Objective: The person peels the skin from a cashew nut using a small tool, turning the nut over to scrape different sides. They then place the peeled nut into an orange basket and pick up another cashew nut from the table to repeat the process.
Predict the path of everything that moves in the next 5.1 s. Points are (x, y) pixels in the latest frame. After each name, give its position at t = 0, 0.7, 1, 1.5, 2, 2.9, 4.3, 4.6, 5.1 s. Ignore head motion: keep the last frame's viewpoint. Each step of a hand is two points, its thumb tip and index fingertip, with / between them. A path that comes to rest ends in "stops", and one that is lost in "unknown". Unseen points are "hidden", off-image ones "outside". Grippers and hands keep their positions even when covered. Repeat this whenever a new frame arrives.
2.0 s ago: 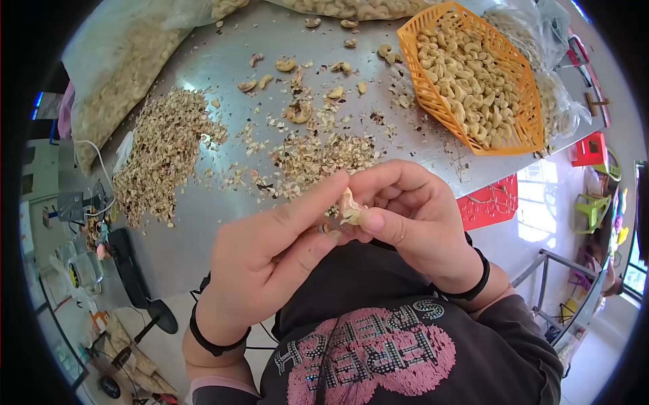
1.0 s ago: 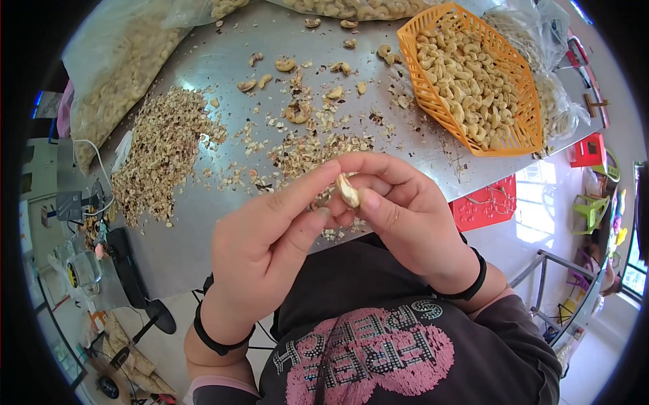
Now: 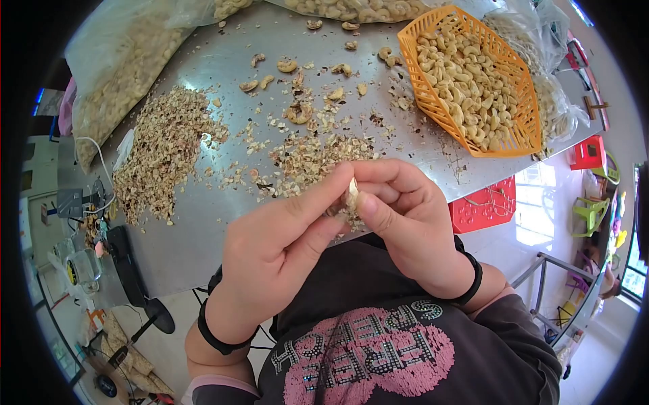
cashew nut: (352, 194) (362, 196) (367, 203) (369, 210) (358, 212) (356, 211) (342, 205) (337, 195) (346, 188)
small metal peeling knife: (336, 211) (344, 219) (348, 230) (349, 232) (341, 234) (327, 225) (304, 216) (308, 211) (313, 212)
left hand: (332, 225)/(339, 171) (338, 234)/(343, 171) (344, 246)/(344, 176) (347, 244)/(355, 184) (341, 242)/(346, 184) (329, 235)/(341, 183) (330, 220)/(330, 186) (328, 208)/(326, 183) (333, 220)/(329, 185)
right hand: (367, 200)/(345, 168) (370, 204)/(343, 176) (380, 214)/(355, 184) (369, 227)/(361, 205) (359, 221)/(361, 208) (363, 218)/(352, 202) (359, 204)/(349, 190) (352, 204)/(340, 187) (351, 199)/(346, 171)

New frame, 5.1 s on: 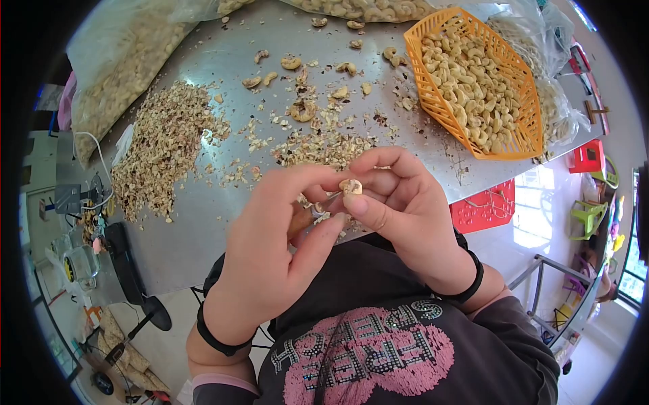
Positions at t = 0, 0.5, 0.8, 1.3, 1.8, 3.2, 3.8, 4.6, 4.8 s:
cashew nut: (351, 188) (359, 199) (360, 209) (368, 203) (368, 199) (358, 200) (361, 200) (359, 194) (357, 195)
small metal peeling knife: (318, 213) (325, 215) (336, 230) hidden hidden (327, 213) (338, 221) (330, 203) (333, 205)
left hand: (338, 221)/(335, 185) (327, 226)/(336, 189) (339, 240)/(344, 186) (347, 230)/(363, 192) (343, 231)/(360, 195) (328, 229)/(339, 185) (339, 231)/(345, 176) (332, 219)/(339, 170) (335, 219)/(338, 168)
right hand: (357, 199)/(351, 171) (366, 215)/(362, 178) (371, 228)/(362, 187) (371, 216)/(366, 183) (368, 218)/(373, 184) (368, 218)/(363, 184) (372, 217)/(369, 178) stops

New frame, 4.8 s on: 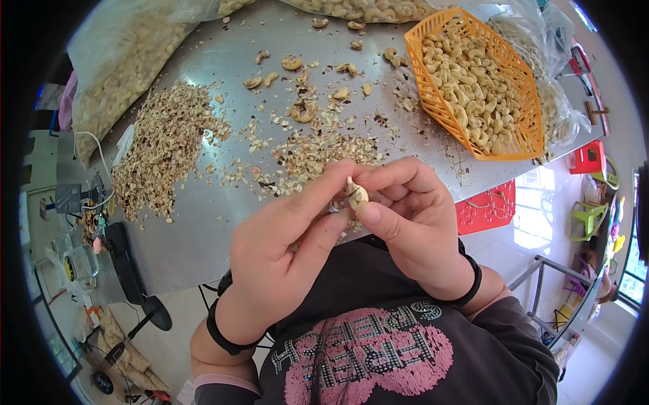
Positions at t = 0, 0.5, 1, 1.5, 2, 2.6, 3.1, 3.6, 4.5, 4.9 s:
cashew nut: (357, 195) (355, 189) (355, 187) (339, 189) (341, 192) (347, 194) (355, 219) (360, 220) (358, 211) (357, 210)
small metal peeling knife: (334, 206) (322, 194) (335, 194) (313, 194) (320, 195) (324, 208) (326, 229) (335, 227) (324, 205) (332, 215)
left hand: (335, 219)/(338, 169) (324, 210)/(332, 169) (328, 209)/(341, 168) (332, 202)/(331, 165) (324, 207)/(329, 161) (319, 221)/(322, 164) (324, 235)/(335, 182) (332, 236)/(352, 187) (317, 221)/(326, 176) (328, 223)/(343, 179)
right hand: (373, 213)/(370, 183) (372, 203)/(363, 177) (375, 192)/(361, 170) (365, 186)/(355, 173) (371, 197)/(342, 186) (368, 203)/(344, 182) (374, 204)/(356, 203) (375, 199)/(362, 200) (377, 191)/(362, 199) (378, 190)/(359, 197)

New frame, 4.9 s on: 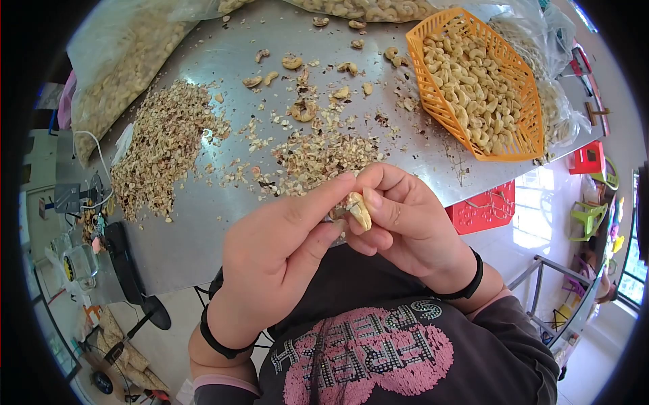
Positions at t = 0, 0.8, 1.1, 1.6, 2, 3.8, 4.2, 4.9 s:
cashew nut: (359, 212) (362, 213) (361, 214) (374, 215) (514, 93) hidden hidden hidden
left hand: (330, 224)/(345, 180) (323, 227)/(331, 181) (335, 225)/(347, 181) (323, 226)/(344, 189) (246, 194)/(258, 159) (91, 261)/(91, 240) (118, 246)/(117, 225) (129, 243)/(129, 224)
right hand: (380, 191)/(361, 198) (379, 192)/(361, 202) (379, 194)/(365, 201) (392, 195)/(374, 200) (532, 109)/(526, 95) (608, 227)/(607, 210) (455, 242)/(456, 239) (425, 277)/(429, 265)

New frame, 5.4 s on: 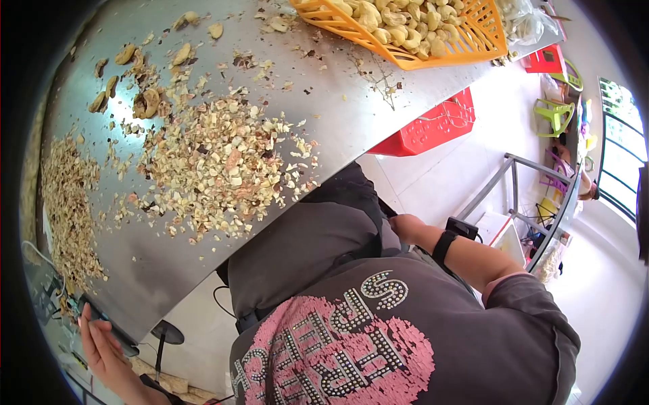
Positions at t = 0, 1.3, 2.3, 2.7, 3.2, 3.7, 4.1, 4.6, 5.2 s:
small metal peeling knife: hidden hidden (100, 68) (92, 91) (124, 152) (142, 141) (144, 251) (127, 271) (164, 311)
cashew nut with skin patches: (126, 54) (126, 54) (120, 54) (117, 69) (163, 114) (155, 128) (165, 221) (164, 260) (170, 304)
left hand: (92, 326)/(83, 306) (96, 307)/(89, 284) (110, 66)/(108, 46) (105, 95)/(101, 83) (141, 154)/(131, 133) (162, 148)/(151, 126) (172, 235)/(142, 201) (135, 283)/(98, 194) (184, 320)/(141, 255)
right hand: (391, 234)/(388, 231) (271, 247)/(262, 211) (179, 261)/(162, 227) (171, 253)/(154, 220) (185, 225)/(180, 196) (191, 224)/(184, 200) (167, 216)/(159, 174) (190, 296)/(150, 216) (199, 337)/(155, 270)

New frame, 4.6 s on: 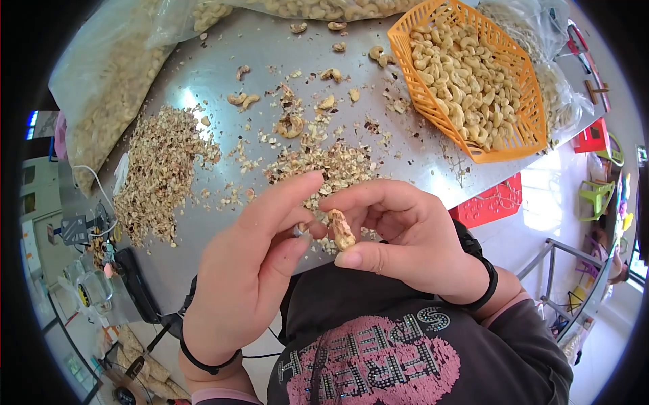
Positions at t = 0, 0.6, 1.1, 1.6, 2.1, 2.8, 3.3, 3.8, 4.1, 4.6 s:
small metal peeling knife: (301, 229) (319, 263) (316, 252) (313, 243) (310, 233) (306, 221) (305, 227) (304, 233) (307, 238) (309, 231)
cashew nut with skin patches: (342, 230) (341, 254) (337, 230) (337, 228) (333, 231) (330, 216) (321, 227) (331, 219) (330, 231) (330, 228)
left hand: (299, 239)/(303, 173) (317, 279)/(339, 219) (314, 245)/(329, 204) (315, 253)/(324, 197) (305, 241)/(326, 204) (308, 229)/(316, 183) (296, 227)/(314, 187) (300, 240)/(314, 183) (301, 248)/(321, 195) (300, 243)/(319, 206)
right hand: (344, 257)/(329, 204) (338, 285)/(334, 233) (334, 260)/(329, 206) (339, 260)/(332, 207) (331, 255)/(323, 201) (337, 240)/(324, 195) (323, 259)/(317, 206) (329, 250)/(322, 197) (326, 257)/(323, 212) (324, 257)/(323, 211)

